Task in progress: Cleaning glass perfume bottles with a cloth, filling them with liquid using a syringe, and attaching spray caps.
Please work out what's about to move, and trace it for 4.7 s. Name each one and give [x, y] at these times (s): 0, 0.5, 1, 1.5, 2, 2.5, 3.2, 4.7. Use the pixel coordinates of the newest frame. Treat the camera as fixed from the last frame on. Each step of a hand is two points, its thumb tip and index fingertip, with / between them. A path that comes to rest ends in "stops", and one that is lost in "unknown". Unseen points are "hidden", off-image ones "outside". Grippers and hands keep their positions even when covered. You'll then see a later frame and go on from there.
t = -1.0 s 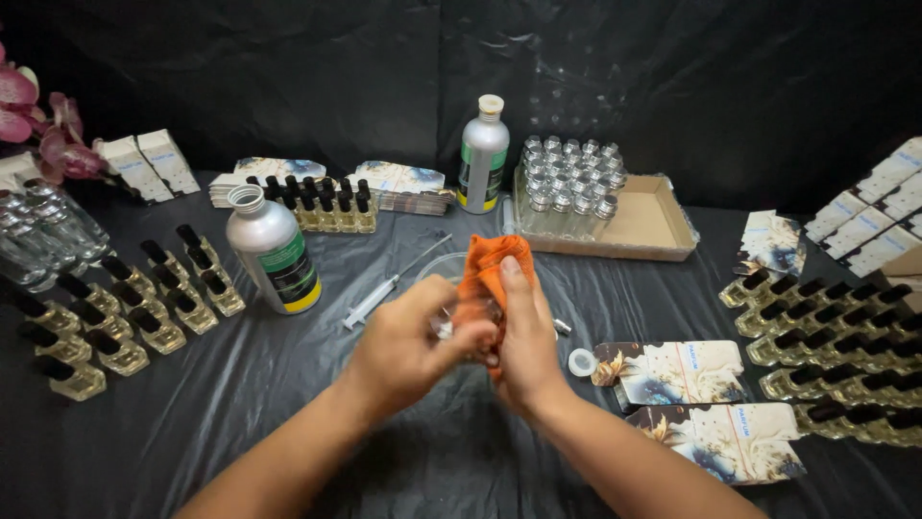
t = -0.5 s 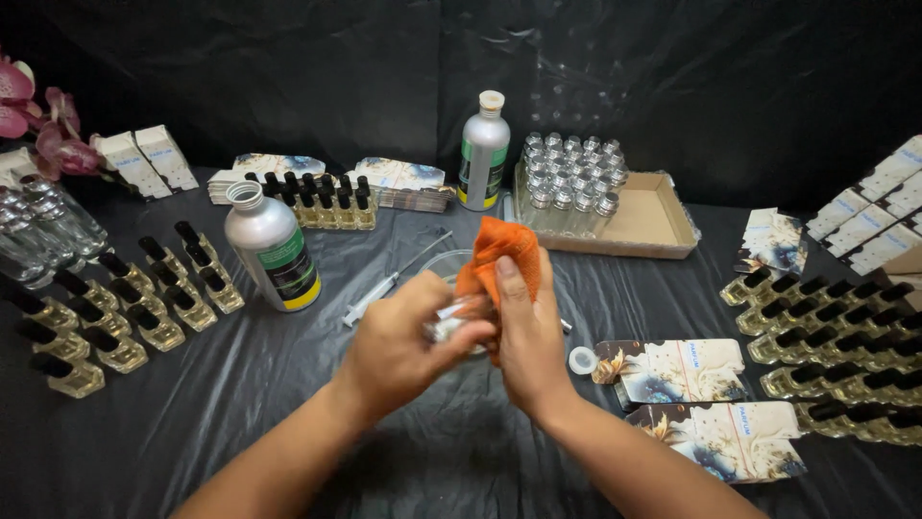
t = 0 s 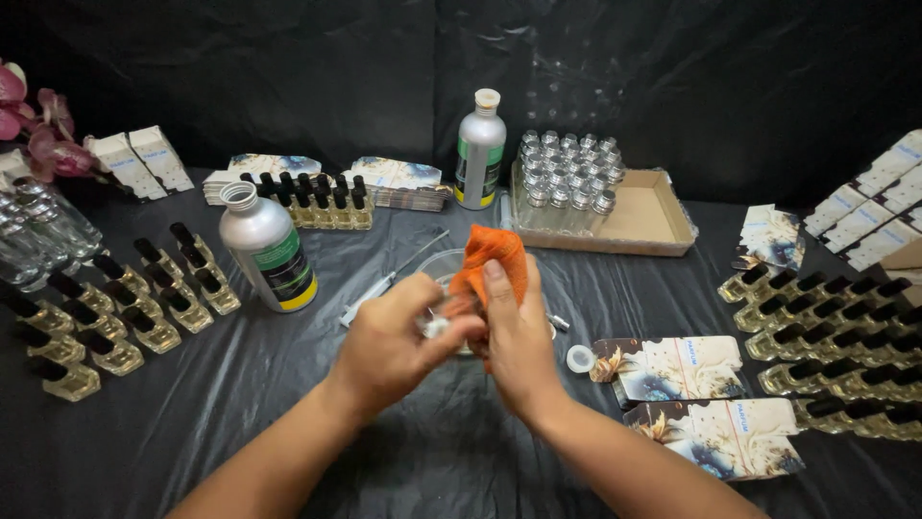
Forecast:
orange cloth: [490, 267] [482, 278] [433, 312] [406, 404] [444, 425] stops
clear glass perfume bottle: [449, 316] [442, 313] [330, 245] [398, 279] [413, 279] [414, 280] [415, 284] [429, 301]
spray pump with dip tube: [559, 323] [559, 323] [559, 323] [559, 323] [554, 323] [538, 304] [501, 259] [463, 284]
left hand: [483, 328]/[443, 312] [476, 337]/[431, 311] [346, 242]/[334, 238] [423, 286]/[406, 273] [439, 292]/[417, 272] [439, 293]/[415, 273] [434, 294]/[420, 274] [449, 306]/[455, 278]
right hand: [497, 259]/[486, 270] [478, 267]/[473, 278] [441, 335]/[464, 291] [407, 463]/[423, 402] [570, 310]/[561, 301] [561, 290]/[561, 282] [510, 259]/[495, 247] [476, 280]/[483, 306]

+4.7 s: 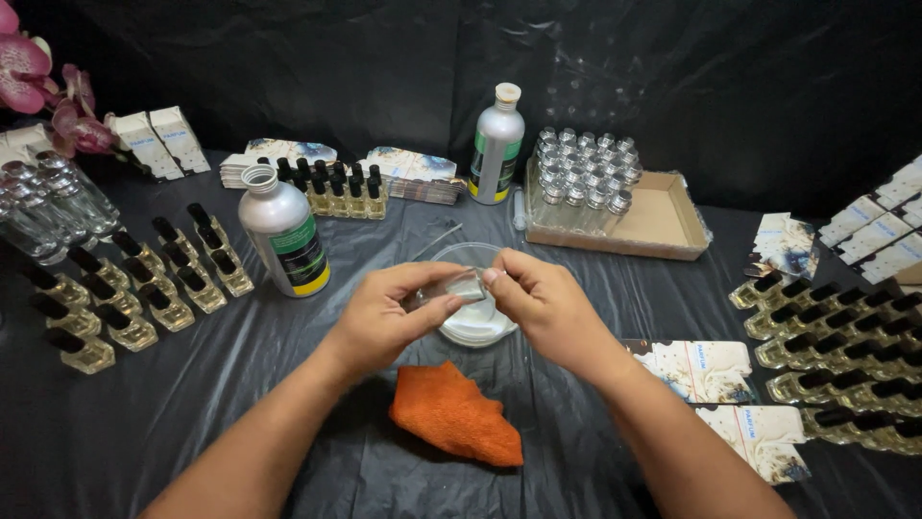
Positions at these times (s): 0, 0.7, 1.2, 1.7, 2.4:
clear glass perfume bottle: [444, 291] [437, 276] [440, 285] [443, 286] [505, 249]
shiny silver cap: hidden [549, 332] [500, 264] [487, 273] [550, 217]
left hand: [464, 298]/[471, 270] [445, 280]/[448, 257] [452, 289]/[459, 267] [455, 293]/[464, 270] [460, 294]/[434, 242]
right hand: [492, 272]/[496, 299] [548, 347]/[549, 332] [513, 266]/[505, 246] [495, 269]/[490, 260] [520, 254]/[551, 194]

